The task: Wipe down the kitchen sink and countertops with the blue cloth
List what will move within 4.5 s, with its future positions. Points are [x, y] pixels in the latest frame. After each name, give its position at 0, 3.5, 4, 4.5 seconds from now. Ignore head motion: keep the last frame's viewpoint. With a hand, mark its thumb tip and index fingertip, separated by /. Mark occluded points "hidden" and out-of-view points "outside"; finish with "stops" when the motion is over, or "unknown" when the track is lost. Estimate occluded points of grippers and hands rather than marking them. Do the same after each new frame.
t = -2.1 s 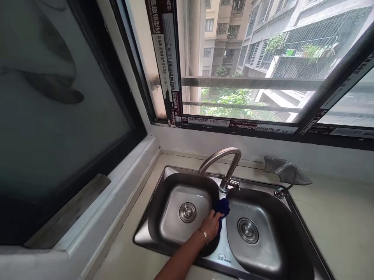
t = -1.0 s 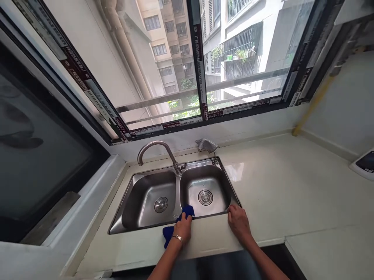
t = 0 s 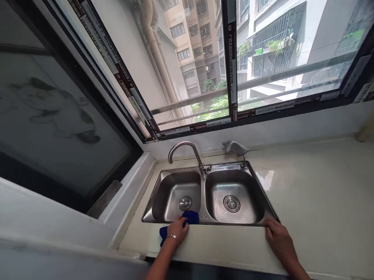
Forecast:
blue cloth: [180, 225] [259, 213] [279, 218] [301, 222]
left hand: [187, 225]/[188, 220] [245, 210]/[245, 203] [189, 192]/[188, 193] [186, 203]/[187, 201]
right hand: [267, 228]/[263, 227] [267, 222]/[268, 214] unknown

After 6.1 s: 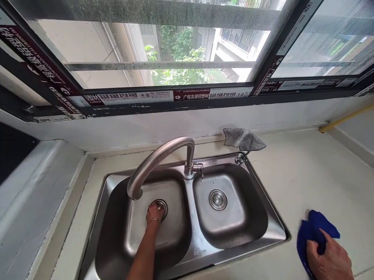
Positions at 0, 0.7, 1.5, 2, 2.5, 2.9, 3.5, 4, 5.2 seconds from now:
blue cloth: [315, 237] [315, 235] [314, 234] [314, 235] [315, 235] [315, 236] [315, 236] [311, 227] [147, 218]
round metal sink strainer: [158, 208] [134, 209] [137, 223] [140, 221] [153, 210] [159, 209] [160, 209] [161, 215] [161, 215]
left hand: [161, 208]/[156, 206] [136, 209]/[131, 208] [137, 221]/[134, 220] [140, 220]/[137, 220] [152, 212]/[149, 209] [159, 210]/[156, 206] [160, 208]/[157, 206] [165, 213]/[163, 214] [142, 202]/[139, 208]

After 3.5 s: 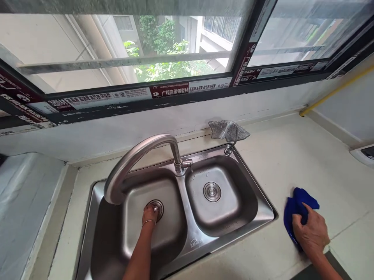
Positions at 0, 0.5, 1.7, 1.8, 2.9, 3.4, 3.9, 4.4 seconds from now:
blue cloth: [299, 212] [295, 205] [141, 221] [138, 211] hidden hidden [359, 250] outside
left hand: [156, 209]/[154, 207] [161, 213]/[159, 214] [134, 206]/[132, 212] [138, 200]/[135, 206] unknown
right hand: [298, 212]/[304, 203] [293, 208]/[300, 197] [274, 225]/[268, 216] [275, 227]/[269, 218] [271, 221]/[266, 217] [266, 225]/[260, 213] outside/[362, 237] [351, 232]/outside

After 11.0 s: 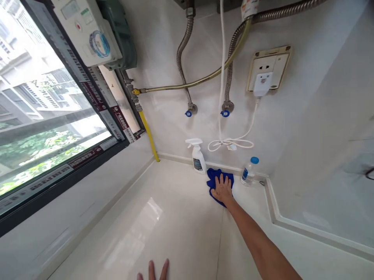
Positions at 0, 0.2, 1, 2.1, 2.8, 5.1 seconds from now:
blue cloth: [220, 184] [216, 193] outside outside hidden outside
right hand: [213, 190]/[217, 177] [207, 201]/[212, 186] outside unknown

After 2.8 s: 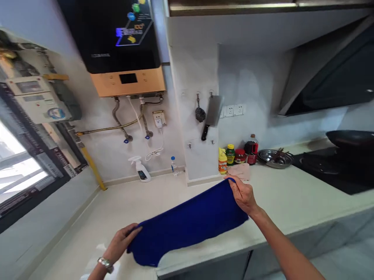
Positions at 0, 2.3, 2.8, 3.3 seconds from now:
blue cloth: [190, 222] [172, 237] [171, 235] [161, 217]
right hand: [229, 183]/[223, 179] [190, 213]/[190, 210] [187, 212]/[191, 216] [185, 196]/[189, 202]

